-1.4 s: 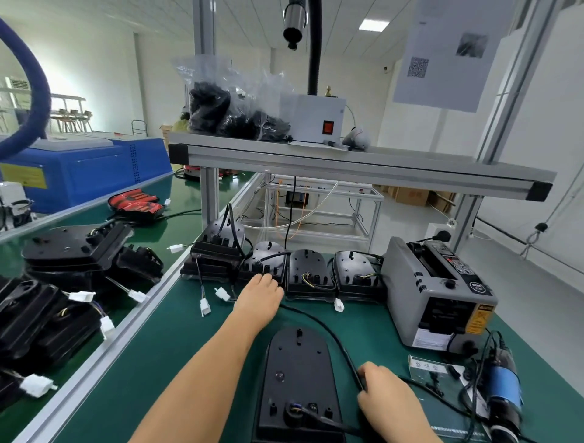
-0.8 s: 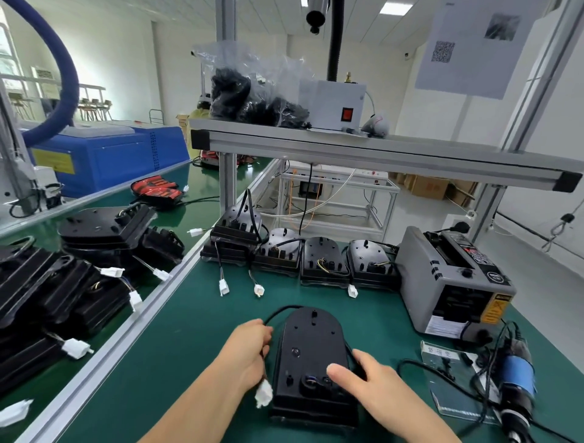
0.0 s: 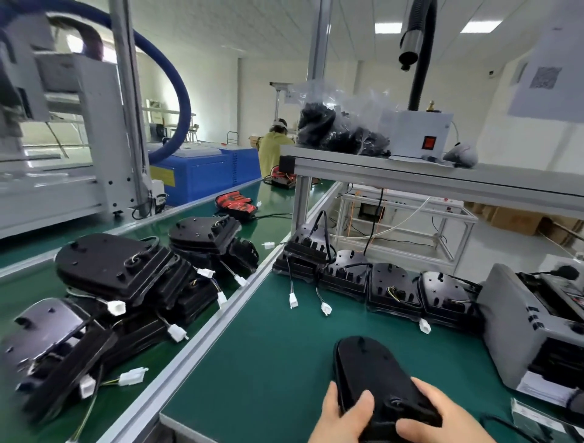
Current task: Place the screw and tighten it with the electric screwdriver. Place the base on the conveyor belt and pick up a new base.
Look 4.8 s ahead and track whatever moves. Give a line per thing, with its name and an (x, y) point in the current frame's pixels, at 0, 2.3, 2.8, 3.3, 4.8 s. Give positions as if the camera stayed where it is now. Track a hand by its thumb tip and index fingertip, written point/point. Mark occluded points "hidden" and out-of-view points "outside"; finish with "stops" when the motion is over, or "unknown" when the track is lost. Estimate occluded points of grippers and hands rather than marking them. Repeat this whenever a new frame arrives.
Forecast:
black plastic base with cable: (379, 391) (187, 232) stops
black plastic base with cable: (308, 243) (308, 243) (314, 243) (313, 244) (386, 371)
left hand: (340, 381)/(324, 388) (220, 253)/(192, 247) (314, 244)/(282, 235) (313, 241)/(284, 246) (386, 383)/(345, 359)
right hand: (390, 423)/(397, 371) (349, 397)/(350, 370) unknown

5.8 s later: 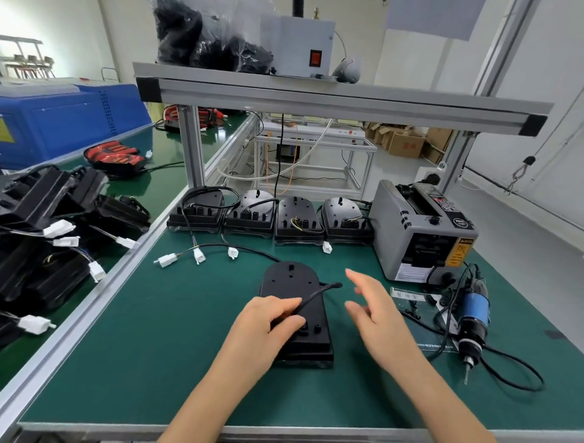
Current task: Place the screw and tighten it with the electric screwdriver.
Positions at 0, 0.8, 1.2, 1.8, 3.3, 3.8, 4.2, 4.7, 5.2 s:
left hand: (300, 316)/(310, 298) (300, 337)/(312, 337) (303, 337)/(313, 338) (303, 336)/(313, 336) (307, 331)/(314, 334) (310, 340)/(313, 335) (312, 336)/(311, 330) (313, 332)/(310, 328) (297, 329)/(311, 329)
right hand: (345, 302)/(341, 272) (324, 339)/(317, 332) (447, 293)/(442, 293) (422, 294)/(421, 301) (308, 339)/(313, 335) (313, 344)/(312, 339) (319, 348)/(319, 347) (321, 340)/(324, 337) (310, 337)/(318, 336)

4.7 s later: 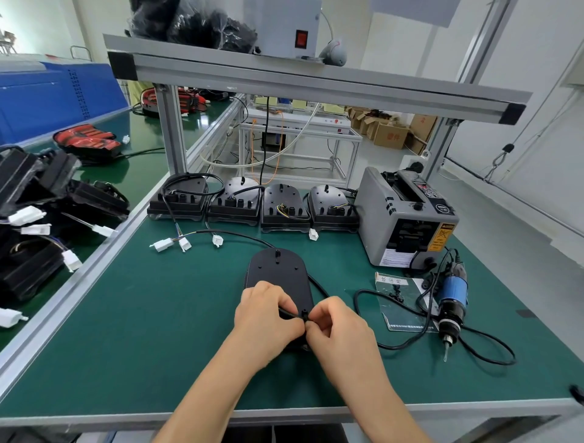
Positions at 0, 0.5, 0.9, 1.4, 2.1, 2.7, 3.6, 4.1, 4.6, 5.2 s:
small black cable clamp: (305, 316) (294, 317) (284, 314) (285, 310) (291, 311) (294, 308) (291, 309) (291, 308) hidden hidden
small black screw: hidden hidden hidden hidden hidden hidden hidden (341, 276) (290, 301) (288, 303)
left hand: (299, 316)/(297, 312) (284, 314)/(297, 313) (276, 312)/(284, 309) (286, 308)/(286, 303) (290, 306)/(290, 308) (287, 307)/(286, 310) (287, 308)/(286, 313) (287, 308)/(288, 314) stops
right hand: (308, 324)/(311, 321) (297, 321)/(305, 320) (288, 316)/(292, 313) (287, 310)/(293, 313) (294, 314)/(297, 314) (302, 310)/(302, 309) (403, 285)/(402, 294) (340, 271)/(338, 274) (292, 300)/(290, 306) (289, 301)/(284, 305)

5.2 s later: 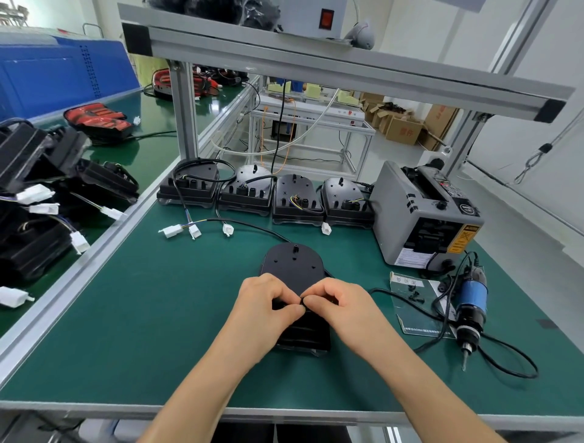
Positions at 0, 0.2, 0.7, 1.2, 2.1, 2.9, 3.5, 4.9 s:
left hand: (302, 307)/(305, 309) (302, 307)/(305, 314) (290, 304)/(298, 306) (290, 305)/(300, 308) (284, 329)/(300, 316) (281, 326)/(292, 320) (282, 326)/(291, 322) (287, 326)/(293, 326)
right hand: (302, 298)/(298, 302) (300, 294)/(302, 304) (300, 300)/(304, 307) (299, 301)/(305, 307) (295, 303)/(301, 305) (295, 305)/(300, 305) (299, 301)/(299, 303) (461, 292)/(471, 298)

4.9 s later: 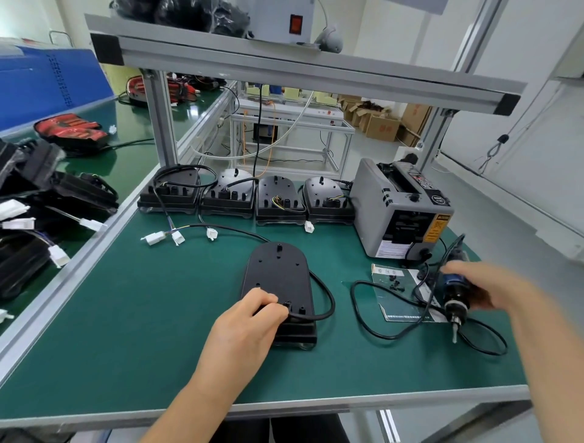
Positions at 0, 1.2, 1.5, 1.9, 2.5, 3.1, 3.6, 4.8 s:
blue and black electric screwdriver: (454, 283) (321, 194) (315, 196) (308, 197) (290, 200) (283, 203) (414, 203) (445, 282)
right hand: (437, 278)/(446, 282) (314, 174)/(320, 180) (310, 175)/(315, 180) (304, 176)/(310, 181) (291, 178)/(299, 184) (282, 184)/(289, 184) (422, 165)/(421, 184) (427, 262)/(449, 279)

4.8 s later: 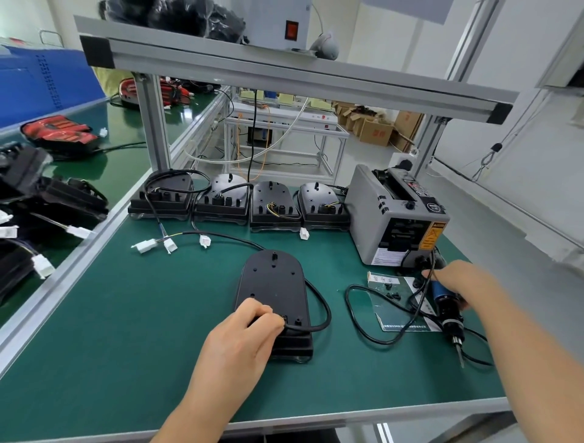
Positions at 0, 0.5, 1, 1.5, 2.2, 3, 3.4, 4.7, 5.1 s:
small piece of tape: hidden hidden hidden hidden (408, 231) (261, 292) (250, 298) stops
left hand: (272, 328)/(275, 330) (280, 336)/(284, 322) (278, 339)/(285, 323) (279, 338)/(287, 321) (280, 339)/(285, 322) (233, 293)/(259, 284) (239, 297)/(240, 271) (238, 299)/(241, 271) (240, 301)/(245, 271)
right hand: (423, 270)/(445, 287) (447, 281)/(454, 292) (414, 236)/(410, 237) (409, 235)/(414, 237) (413, 232)/(417, 238) (258, 284)/(265, 289) (249, 292)/(257, 294) (254, 286)/(261, 293) (255, 287)/(260, 293)

